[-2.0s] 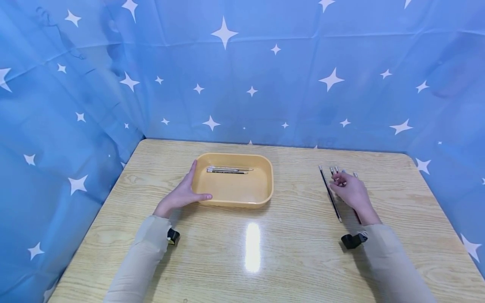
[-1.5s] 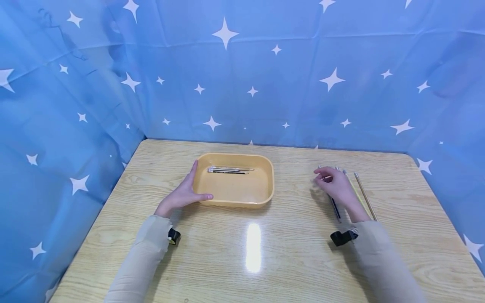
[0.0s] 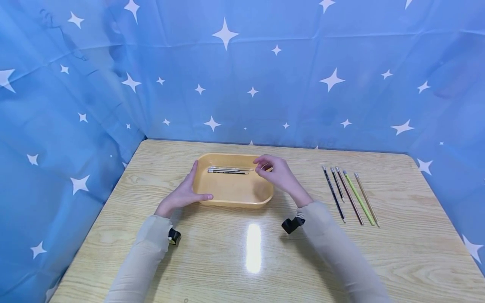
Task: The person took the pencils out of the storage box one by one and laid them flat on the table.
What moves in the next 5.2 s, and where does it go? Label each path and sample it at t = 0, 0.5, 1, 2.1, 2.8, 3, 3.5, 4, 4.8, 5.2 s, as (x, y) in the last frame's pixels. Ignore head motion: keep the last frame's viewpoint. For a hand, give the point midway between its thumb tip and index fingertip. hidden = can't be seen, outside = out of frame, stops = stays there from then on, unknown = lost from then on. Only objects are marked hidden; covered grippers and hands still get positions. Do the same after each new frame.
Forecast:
short black pencil: (228, 173) (228, 173) (228, 173) (225, 175) (222, 179) (221, 179) (224, 176) (226, 172) (243, 165) (263, 163)
right hand: (261, 167) (242, 171) (230, 171) (230, 177) (225, 180) (226, 179) (225, 175) (227, 170) (245, 161) (266, 158)

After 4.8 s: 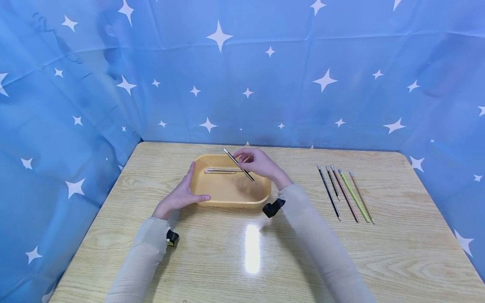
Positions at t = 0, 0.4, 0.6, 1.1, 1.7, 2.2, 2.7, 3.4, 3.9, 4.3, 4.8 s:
short black pencil: (239, 165) (259, 162) (269, 163) (293, 169) (313, 177) (317, 179) stops
right hand: (241, 162) (262, 158) (272, 158) (296, 164) (317, 172) (322, 173) (321, 174) (292, 167) (267, 166) (248, 167) (229, 174)

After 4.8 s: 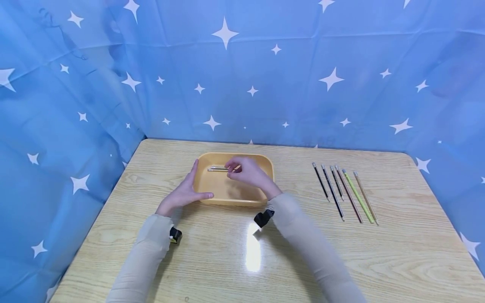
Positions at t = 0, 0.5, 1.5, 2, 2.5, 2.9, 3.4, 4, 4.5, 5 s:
short tan pencil: (221, 170) (221, 170) (217, 170) (220, 175) (222, 179) (224, 179) (221, 174) (228, 167) (238, 164) (253, 162)
right hand: (233, 172) (226, 174) (224, 169) (224, 175) (226, 180) (227, 176) (222, 171) (229, 163) (241, 161) (257, 158)

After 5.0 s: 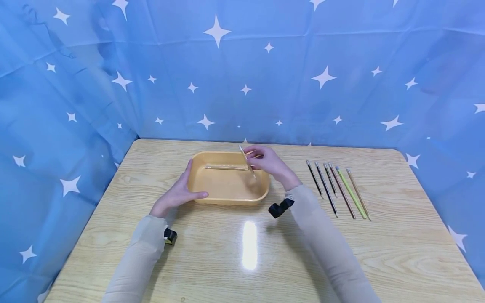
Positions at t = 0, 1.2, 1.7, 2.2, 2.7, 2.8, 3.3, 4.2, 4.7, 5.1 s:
short tan pencil: (247, 161) (287, 166) (298, 168) (307, 169) (307, 170) (307, 170) (306, 170) (289, 175) stops
right hand: (251, 157) (293, 164) (304, 164) (312, 165) (314, 166) (314, 167) (312, 167) (295, 159) (274, 156) (258, 159)

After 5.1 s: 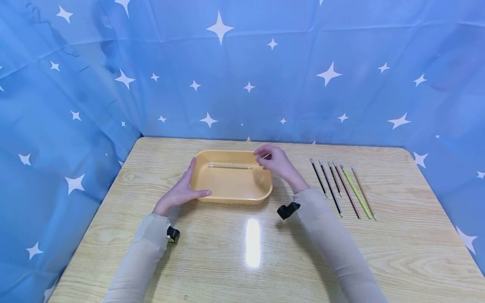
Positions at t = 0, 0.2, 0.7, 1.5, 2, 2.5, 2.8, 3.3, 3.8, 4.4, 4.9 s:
long tan pencil: (230, 167) (230, 167) (230, 167) (230, 166) (231, 171) (231, 172) (229, 170) (231, 167) (240, 164) (261, 160) (290, 167)
right hand: (262, 157) (255, 160) (242, 163) (233, 167) (238, 174) (239, 173) (237, 173) (240, 170) (249, 166) (271, 164) (299, 170)

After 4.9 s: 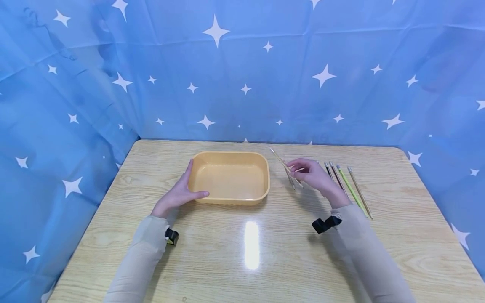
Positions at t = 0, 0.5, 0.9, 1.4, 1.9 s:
long tan pencil: (286, 167) (302, 177) (304, 180) stops
right hand: (296, 170) (310, 179) (311, 181) stops

